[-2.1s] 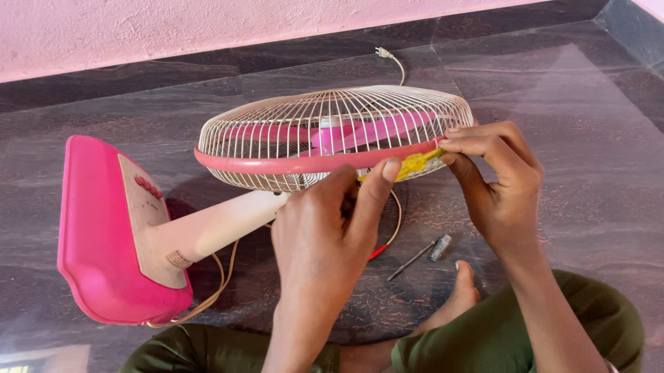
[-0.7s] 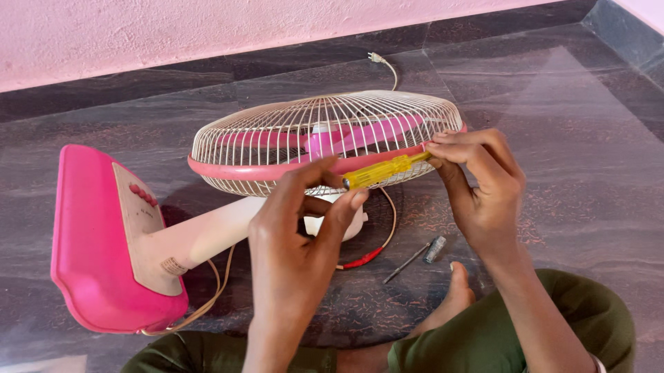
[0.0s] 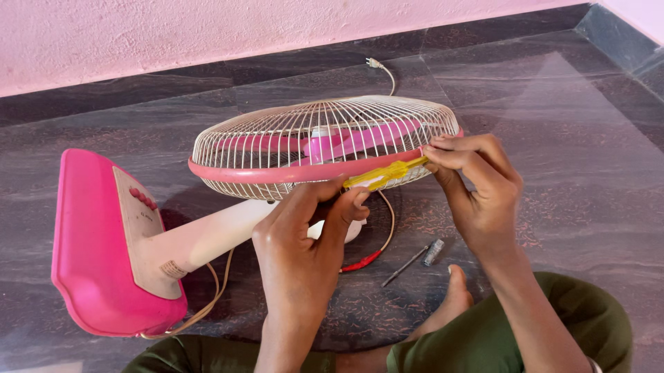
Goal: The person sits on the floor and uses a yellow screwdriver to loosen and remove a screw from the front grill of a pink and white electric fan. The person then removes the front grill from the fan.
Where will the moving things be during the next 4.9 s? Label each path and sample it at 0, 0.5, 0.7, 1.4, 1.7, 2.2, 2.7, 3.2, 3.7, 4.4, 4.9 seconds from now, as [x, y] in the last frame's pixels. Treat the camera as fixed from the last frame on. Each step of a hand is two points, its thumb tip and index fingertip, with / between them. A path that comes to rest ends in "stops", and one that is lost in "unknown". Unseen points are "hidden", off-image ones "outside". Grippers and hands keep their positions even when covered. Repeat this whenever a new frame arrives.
left hand: [360, 193]/[345, 184] [353, 193]/[349, 185] [348, 206]/[327, 163] [352, 197]/[338, 172] [355, 192]/[341, 179] [354, 180]/[345, 187] [347, 197]/[335, 168] [351, 190]/[334, 180] [358, 186]/[338, 185] [351, 198]/[339, 161] [352, 191]/[336, 179]
right hand: [425, 161]/[425, 151] [424, 160]/[425, 150] [425, 160]/[426, 152] [423, 160]/[424, 148] [423, 161]/[423, 152] [423, 159]/[424, 149] [424, 157]/[424, 149] [421, 166]/[434, 133] [419, 167]/[427, 141] [421, 159]/[426, 153] [413, 172]/[425, 137]

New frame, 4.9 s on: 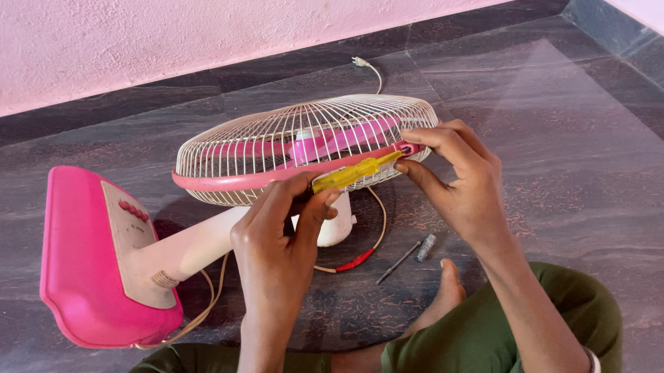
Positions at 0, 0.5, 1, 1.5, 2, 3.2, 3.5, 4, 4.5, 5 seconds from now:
left hand: [332, 193]/[315, 182] [335, 182]/[318, 182] [338, 174]/[320, 183] [329, 199]/[320, 152] [335, 196]/[316, 185] [325, 194]/[304, 151] [321, 190]/[309, 167] [329, 182]/[312, 188] [328, 173]/[315, 180] [325, 193]/[316, 164]
right hand: [395, 170]/[403, 135] [394, 169]/[399, 145] [402, 156]/[399, 148] [403, 153]/[400, 145] [393, 165]/[401, 141] [402, 154]/[404, 144] [400, 170]/[409, 132] [396, 164]/[398, 147] [403, 156]/[401, 147] [398, 160]/[399, 148]

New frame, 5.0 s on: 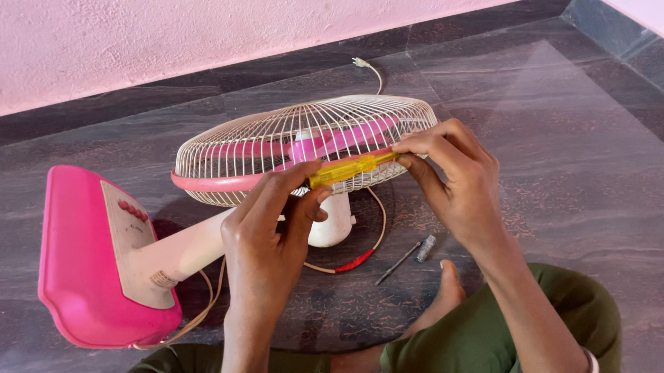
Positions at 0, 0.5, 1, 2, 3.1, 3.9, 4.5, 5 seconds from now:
left hand: [323, 192]/[314, 163] [323, 179]/[316, 179] [325, 176]/[319, 188] [327, 176]/[315, 176] [327, 192]/[319, 155] [329, 165]/[312, 189] [335, 187]/[308, 146] [335, 177]/[315, 175]

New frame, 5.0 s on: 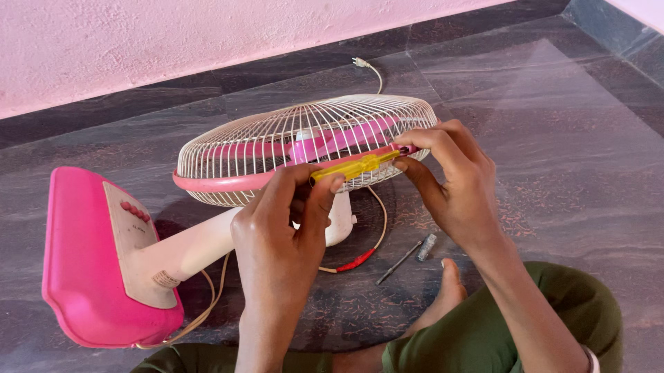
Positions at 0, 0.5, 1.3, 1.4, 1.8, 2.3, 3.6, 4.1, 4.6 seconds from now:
left hand: [336, 179]/[316, 177] [330, 177]/[309, 192] [326, 201]/[311, 182] [332, 201]/[310, 194] [318, 183]/[302, 209] [314, 177]/[310, 198] [323, 169]/[301, 201] [322, 169]/[310, 188] [320, 192]/[307, 174]

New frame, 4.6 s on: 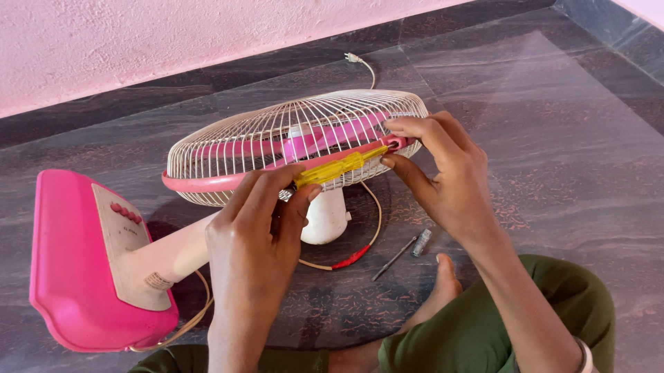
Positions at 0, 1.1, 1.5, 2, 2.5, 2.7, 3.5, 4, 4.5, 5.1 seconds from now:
left hand: [312, 188]/[299, 171] [308, 165]/[306, 203] [317, 188]/[309, 165] [324, 174]/[305, 183] [315, 158]/[310, 199] [317, 173]/[303, 189] [322, 181]/[306, 180] [319, 164]/[298, 186] [320, 159]/[298, 186] [306, 153]/[304, 197]
right hand: [383, 162]/[392, 127] [386, 156]/[389, 143] [387, 158]/[388, 134] [391, 157]/[402, 117] [391, 152]/[392, 141] [389, 151]/[391, 142] [390, 155]/[402, 131] [393, 154]/[404, 131] [390, 157]/[398, 137] [389, 155]/[392, 141]

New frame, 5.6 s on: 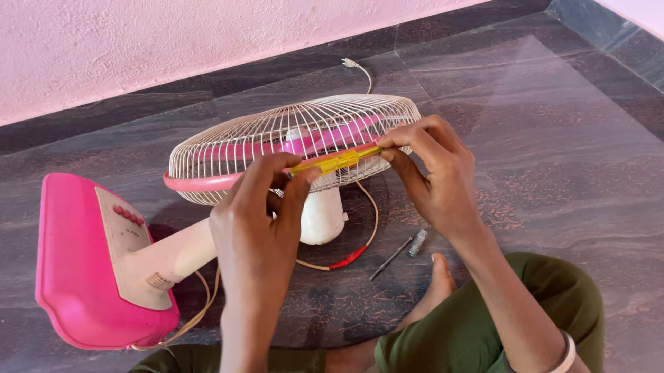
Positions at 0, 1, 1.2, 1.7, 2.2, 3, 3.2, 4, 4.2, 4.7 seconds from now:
left hand: [313, 170]/[295, 160] [315, 171]/[294, 187] [307, 161]/[287, 196] [310, 174]/[291, 170] [314, 186]/[299, 171] [308, 158]/[304, 200] [322, 185]/[293, 161] [319, 179]/[296, 185] stops
right hand: [383, 152]/[384, 142] [381, 159]/[389, 134] [379, 158]/[382, 142] [380, 153]/[382, 144] [379, 154]/[385, 133] [383, 153]/[382, 144] [384, 152]/[383, 142] [395, 154]/[408, 131] [396, 154]/[406, 141] [400, 150]/[407, 137]

